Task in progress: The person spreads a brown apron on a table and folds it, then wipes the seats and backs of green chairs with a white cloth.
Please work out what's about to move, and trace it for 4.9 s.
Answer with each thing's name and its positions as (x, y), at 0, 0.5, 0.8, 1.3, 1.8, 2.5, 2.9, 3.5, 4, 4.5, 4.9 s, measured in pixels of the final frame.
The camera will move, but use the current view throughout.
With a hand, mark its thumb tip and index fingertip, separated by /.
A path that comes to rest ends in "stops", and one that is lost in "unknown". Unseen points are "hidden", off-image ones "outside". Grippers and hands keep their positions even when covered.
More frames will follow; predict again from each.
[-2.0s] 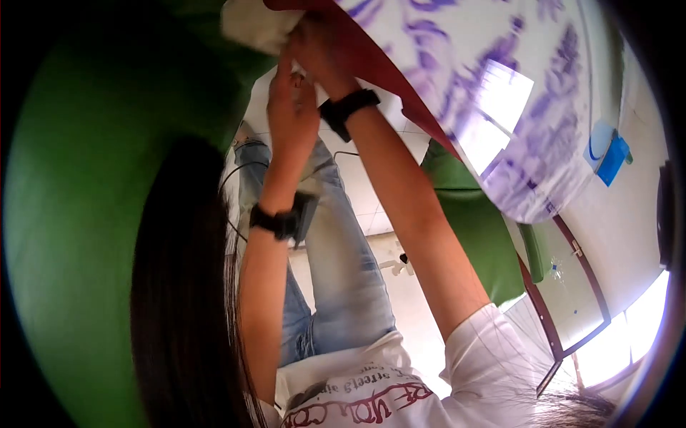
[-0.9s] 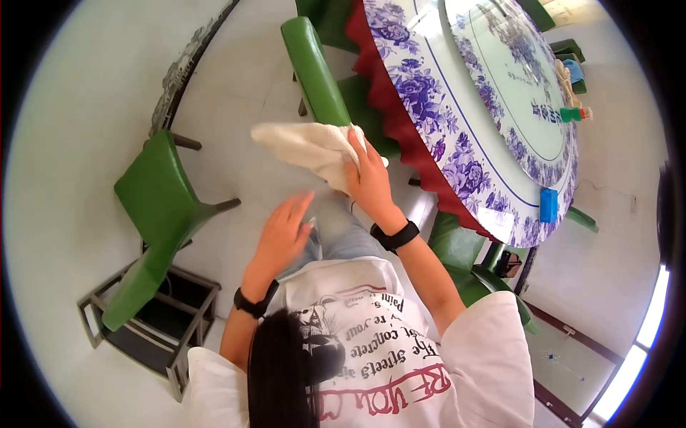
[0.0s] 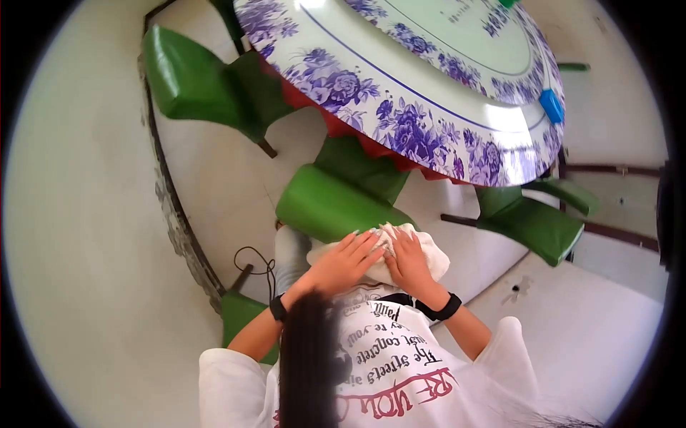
white cloth: (388, 253) (311, 200) (318, 212) (314, 194) (317, 176) (307, 151) (343, 143) hidden hidden (323, 178) (306, 216)
green chair: (343, 195) (343, 195) (343, 195) (343, 195) (343, 195) (343, 195) (343, 195) (343, 195) (343, 195) (329, 215) (319, 232)
left hand: (364, 267)/(380, 249) (255, 195)/(277, 172) (279, 221)/(313, 201) (292, 207)/(317, 191) (298, 166)/(309, 161) (306, 163)/(310, 159) (327, 135)/(331, 129) (341, 134)/(345, 129) (327, 157)/(335, 152) (319, 192)/(329, 189) (296, 225)/(306, 222)
right hand: (387, 256)/(387, 230) (282, 187)/(292, 174) (310, 215)/(324, 207) (296, 212)/(319, 203) (309, 178)/(310, 177) (322, 160)/(323, 152) (360, 165)/(360, 157) (358, 198)/(356, 192) (370, 196)/(366, 192) (333, 198)/(331, 194) (314, 235)/(309, 225)

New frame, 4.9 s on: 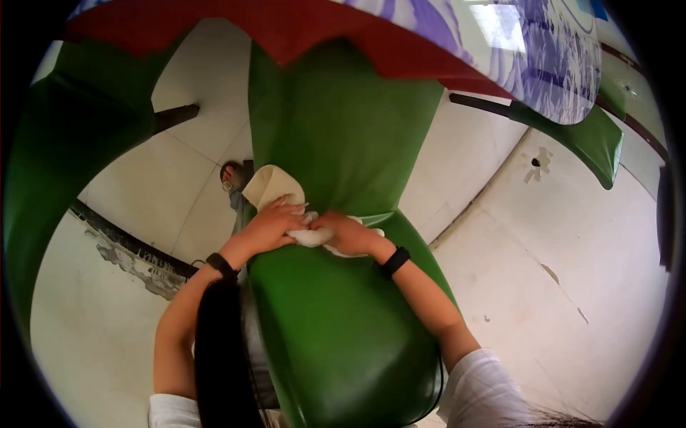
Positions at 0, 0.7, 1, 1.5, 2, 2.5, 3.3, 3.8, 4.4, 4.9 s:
white cloth: (300, 214) (346, 78) (386, 81) (383, 131) (362, 127) (340, 165) (302, 231) (266, 248) (267, 197) (266, 80)
green chair: (343, 251) (374, 234) (376, 238) (390, 243) (394, 258) (373, 251) (357, 236) stops
left hand: (294, 239)/(307, 226) (305, 79)/(328, 59) (377, 76)/(394, 65) (339, 138)/(373, 135) (306, 136)/(334, 121) (414, 119)/(432, 116) (280, 249)/(288, 236) (260, 272)/(251, 247) (254, 192)/(256, 176) (251, 90)/(253, 79)
right hand: (329, 240)/(312, 228) (341, 101)/(338, 75) (406, 105)/(408, 80) (394, 168)/(388, 152) (347, 155)/(347, 130) (430, 147)/(433, 123) (324, 263)/(309, 245) (291, 281)/(268, 248) (268, 198)/(265, 188) (270, 95)/(267, 71)

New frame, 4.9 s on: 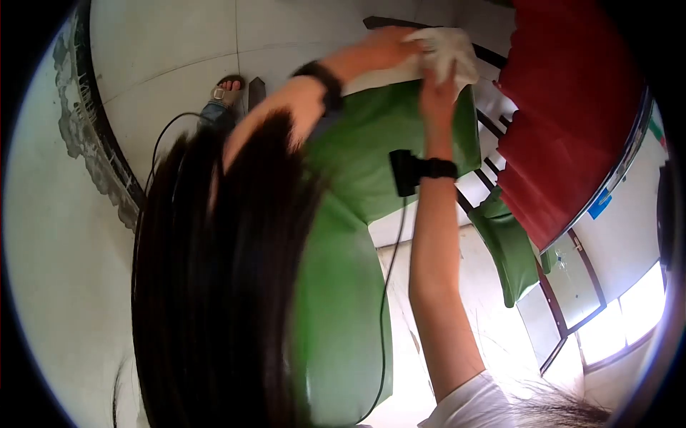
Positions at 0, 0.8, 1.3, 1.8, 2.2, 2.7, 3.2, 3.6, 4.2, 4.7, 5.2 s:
white cloth: (434, 56) (301, 251) outside (373, 407) (398, 379) (394, 362) (374, 236) (368, 228) (408, 310) (368, 427) outside
green chair: (348, 214) (348, 214) (348, 214) (348, 214) (348, 214) (348, 214) (348, 214) (348, 214) (348, 214) (377, 278) (386, 268)
left hand: (421, 48)/(420, 40) (258, 277)/(277, 250) outside outside/(359, 423) (376, 400)/(405, 391) (397, 383)/(407, 369) (381, 255)/(377, 243) (373, 236)/(375, 222) (408, 344)/(405, 330) outside outside
right hand: (423, 67)/(440, 53) (336, 298)/(315, 265) outside (359, 412)/(365, 416) (390, 365)/(401, 365) (384, 334)/(399, 333) (350, 239)/(360, 233) (362, 230)/(365, 224) (384, 311)/(393, 302) outside (334, 415)/outside

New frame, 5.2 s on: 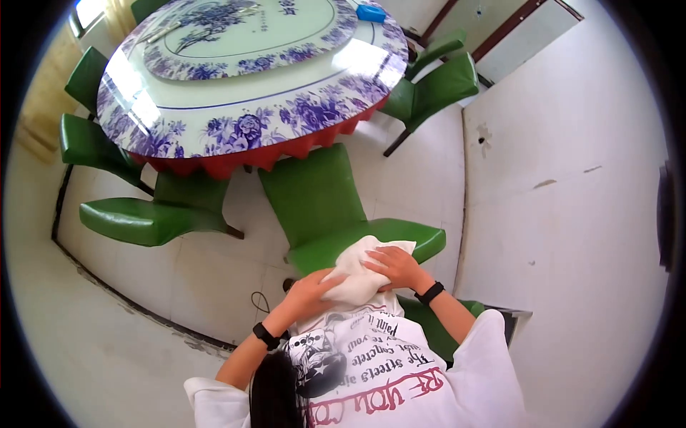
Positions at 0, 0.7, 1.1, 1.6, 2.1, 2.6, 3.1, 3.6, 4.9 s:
white cloth: (362, 267) (351, 157) (345, 159) (215, 166) (123, 230) (123, 223) (83, 210) (84, 213) (78, 202)
green chair: (338, 227) (362, 154) (358, 162) (345, 173) stops
left hand: (333, 302)/(344, 276) (327, 182)/(333, 158) (319, 184)/(326, 159) (217, 194)/(205, 172) (132, 252)/(114, 231) (115, 246)/(111, 227) unknown
right hand: (381, 285)/(365, 262) (367, 180)/(360, 154) (359, 163)/(356, 149) (226, 211)/(218, 177) (138, 249)/(123, 220) (129, 244)/(115, 218) (84, 224)/(81, 200) (87, 228)/(80, 207) (74, 209)/(77, 204)

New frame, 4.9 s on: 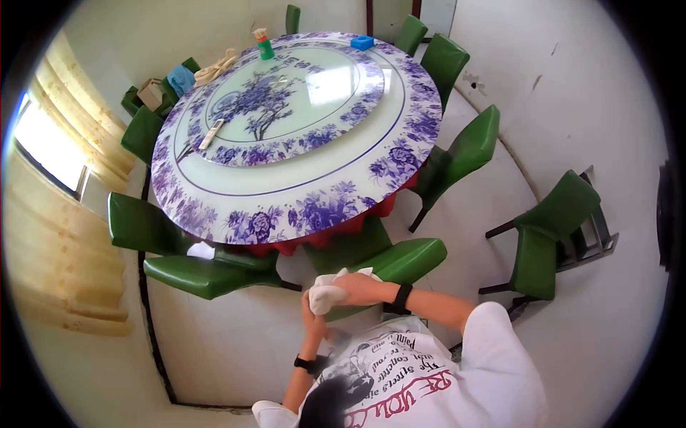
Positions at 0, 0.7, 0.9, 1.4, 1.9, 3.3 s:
white cloth: (334, 291) (421, 265) (431, 288) (417, 305) (392, 297) (409, 280)
green chair: (375, 262) (367, 280) (373, 290) (375, 302) stops
left hand: (318, 302)/(311, 290) (359, 304)/(359, 297) (371, 332)/(370, 318) (381, 354)/(379, 340) (388, 369)/(387, 351) (396, 313)/(396, 315)
right hand: (336, 301)/(333, 295) (417, 275)/(423, 268) (425, 309)/(425, 293) (417, 324)/(414, 316) (373, 301)/(381, 291) (405, 283)/(404, 278)

